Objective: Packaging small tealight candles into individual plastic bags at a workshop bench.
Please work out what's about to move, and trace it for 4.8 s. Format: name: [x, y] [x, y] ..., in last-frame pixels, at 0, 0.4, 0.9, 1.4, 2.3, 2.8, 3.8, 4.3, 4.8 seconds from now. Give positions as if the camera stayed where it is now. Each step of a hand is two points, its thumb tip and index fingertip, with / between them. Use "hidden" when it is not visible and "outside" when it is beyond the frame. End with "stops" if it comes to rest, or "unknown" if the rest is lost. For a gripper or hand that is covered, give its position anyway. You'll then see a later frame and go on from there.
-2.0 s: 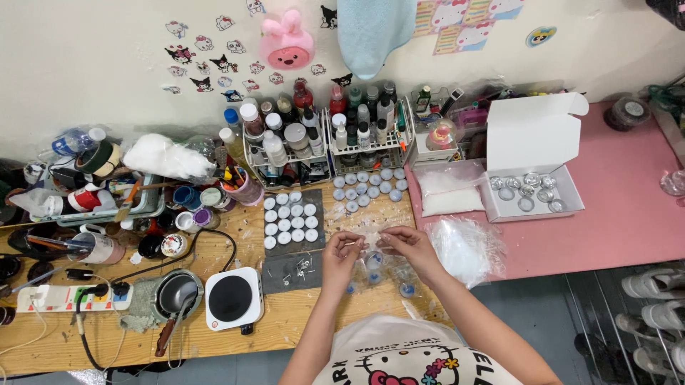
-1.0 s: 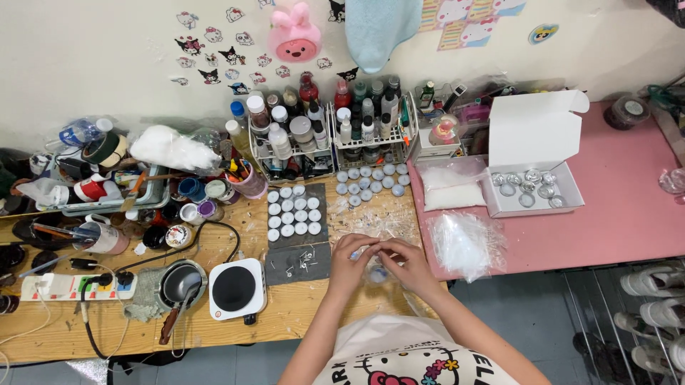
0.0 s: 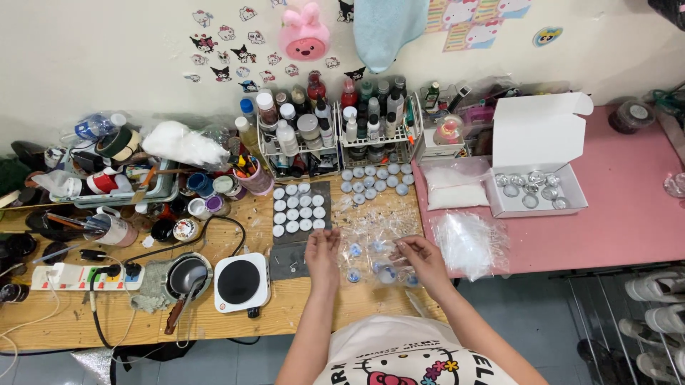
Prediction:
clear plastic bag with a tealight inside: [385, 266] [383, 264] [388, 257] [387, 256] [384, 290] stops
left hand: [322, 233]/[327, 232] [373, 248]/[366, 230] [366, 243]/[374, 240] [379, 243]/[371, 229] [378, 289]/[377, 288] [372, 284]/[370, 280] [445, 253]/[435, 250] [443, 251]/[433, 249] [424, 257]/[422, 253]
right hand: [401, 248]/[395, 245] [400, 242]/[393, 237] [410, 239]/[401, 237] [401, 243]/[401, 230] [394, 288]/[393, 284] [402, 281]/[407, 275] [449, 267]/[454, 251] [457, 263]/[464, 246] [453, 241]/[448, 241]

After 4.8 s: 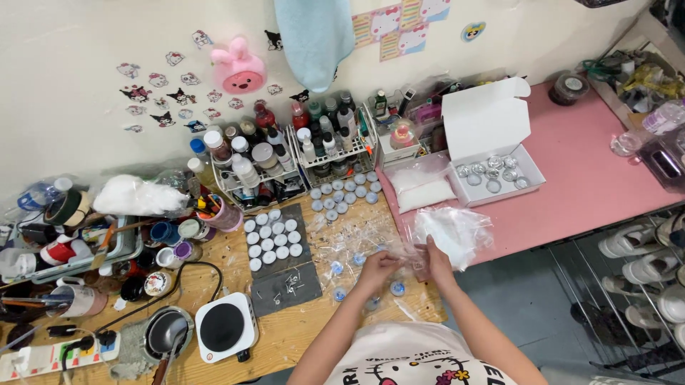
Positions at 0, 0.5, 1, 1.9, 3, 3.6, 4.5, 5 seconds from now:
small clear plastic bag: [407, 258] [370, 272] [369, 274] [361, 283] [354, 263] [348, 252] [352, 271] [351, 269]
pale blue tealight candle: [371, 198] [371, 198] [371, 198] [371, 198] [371, 198] [369, 203] [349, 248] [345, 246]
left hand: [400, 263]/[398, 260] [361, 257]/[361, 253] [361, 264]/[361, 260] [367, 279]/[360, 274] [347, 258]/[343, 258] [342, 251]/[338, 249] [350, 264]/[346, 260] [348, 260]/[344, 255]
right hand: [424, 242]/[420, 243] [380, 262]/[377, 264] [376, 261]/[374, 259] [367, 266]/[359, 266] [367, 220]/[378, 209] [363, 210]/[371, 197] [365, 256]/[345, 238] [363, 250]/[349, 236]

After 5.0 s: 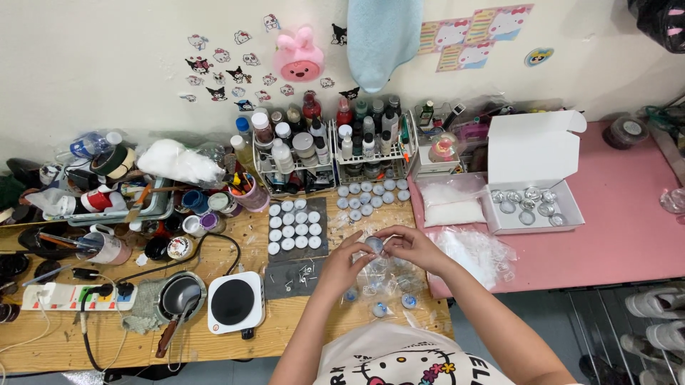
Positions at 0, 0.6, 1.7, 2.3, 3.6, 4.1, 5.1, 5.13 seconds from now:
small clear plastic bag: [375, 268] [376, 272] [371, 259] [372, 265] [379, 281] [385, 279] [384, 270] [384, 271]
pale blue tealight candle: [374, 245] [374, 265] [371, 264] [372, 271] [381, 283] [386, 282] [387, 273] [387, 273]
left hand: [374, 259]/[371, 253] [375, 259]/[375, 254] [357, 239]/[363, 238] [354, 243]/[359, 242] [380, 262]/[381, 260] [385, 260]/[385, 254] [380, 254]/[378, 250] [379, 252]/[376, 250]
right hand: [390, 252]/[378, 235] [389, 264]/[374, 250] [386, 268]/[376, 255] [392, 251]/[387, 247] [385, 273]/[381, 266] [393, 270]/[390, 263] [389, 262]/[385, 257] [389, 262]/[385, 258]

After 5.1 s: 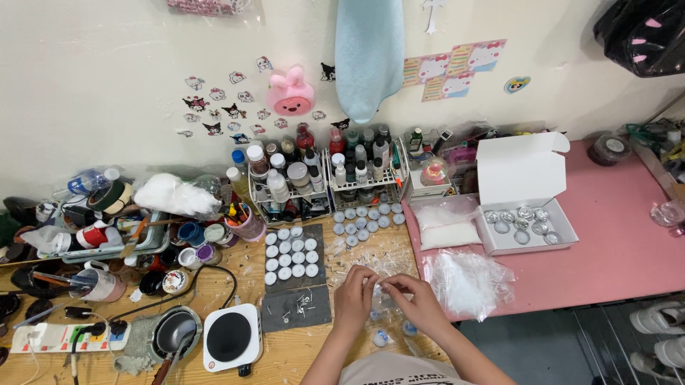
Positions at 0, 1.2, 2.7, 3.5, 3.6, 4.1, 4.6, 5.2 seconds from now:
small clear plastic bag: [382, 298] [378, 293] [389, 287] [388, 288] [388, 287] [385, 289] [385, 295] [377, 319]
pale blue tealight candle: [384, 302] [382, 300] [390, 293] [389, 293] [388, 291] [384, 293] [384, 299] [377, 323]
left hand: [376, 279]/[373, 277] [371, 271]/[372, 272] [376, 273]/[380, 267] [372, 278]/[380, 271] [371, 277]/[379, 271] [384, 282]/[377, 273] [384, 287]/[382, 280] [371, 308]/[372, 304]
right hand: [387, 289]/[383, 285] [384, 287]/[381, 281] [406, 270]/[399, 262] [414, 277]/[403, 271] [414, 277]/[403, 271] [403, 283]/[402, 276] [399, 288]/[396, 274] [389, 306]/[384, 302]

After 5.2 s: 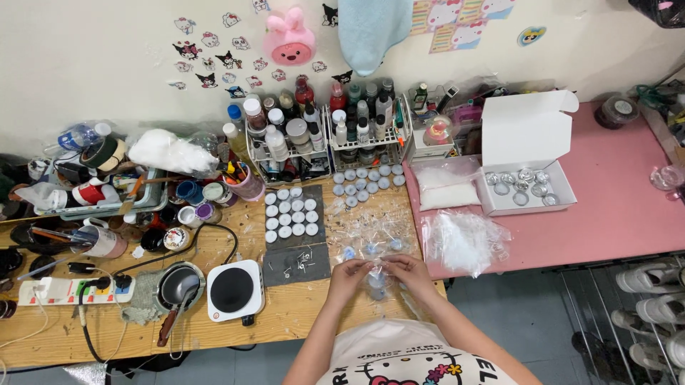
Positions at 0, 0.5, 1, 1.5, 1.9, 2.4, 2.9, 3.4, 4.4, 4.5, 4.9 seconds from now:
small clear plastic bag: [376, 276] [349, 302] [359, 304] stops
pale blue tealight candle: [376, 280] [349, 304] [359, 305] stops
small clear plastic bag: hidden hidden hidden hidden hidden [442, 239] [419, 255] [401, 256] [376, 274] stops
left hand: [369, 266]/[371, 263] [343, 289]/[344, 288] [345, 287]/[332, 286] [318, 308]/[318, 312] [404, 277]/[400, 275] [448, 243]/[446, 244] [415, 240]/[418, 236] [397, 253]/[396, 242] [380, 258]/[379, 253] [380, 255]/[378, 251] [373, 257]/[363, 254]
right hand: [388, 265]/[382, 261] [380, 296]/[377, 290] [394, 292]/[392, 287] [452, 259]/[460, 249] [441, 253]/[448, 241] [448, 258]/[450, 247] [441, 253]/[436, 249] [412, 249]/[410, 240] [385, 261]/[371, 263] [388, 259]/[378, 255] [385, 261]/[382, 258]

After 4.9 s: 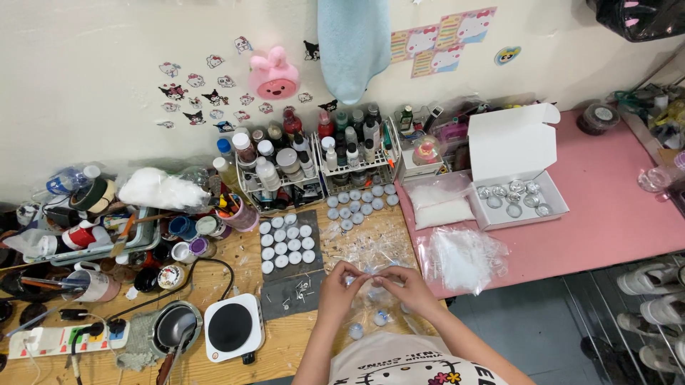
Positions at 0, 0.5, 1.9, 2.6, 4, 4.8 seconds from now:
small clear plastic bag: [370, 293] [371, 293] [352, 283] [348, 274] [354, 284] [355, 285]
pale blue tealight candle: [358, 218] [358, 218] [358, 218] [359, 220] [350, 263] [350, 267]
left hand: [367, 278]/[357, 276] [368, 279]/[367, 277] [342, 273]/[345, 265] [341, 265]/[341, 256] [347, 269]/[346, 251] [353, 271]/[348, 252]
right hand: [379, 282]/[376, 278] [378, 283]/[374, 280] [363, 231]/[366, 214] [360, 229]/[364, 214] [365, 272]/[342, 254] [361, 270]/[347, 258]

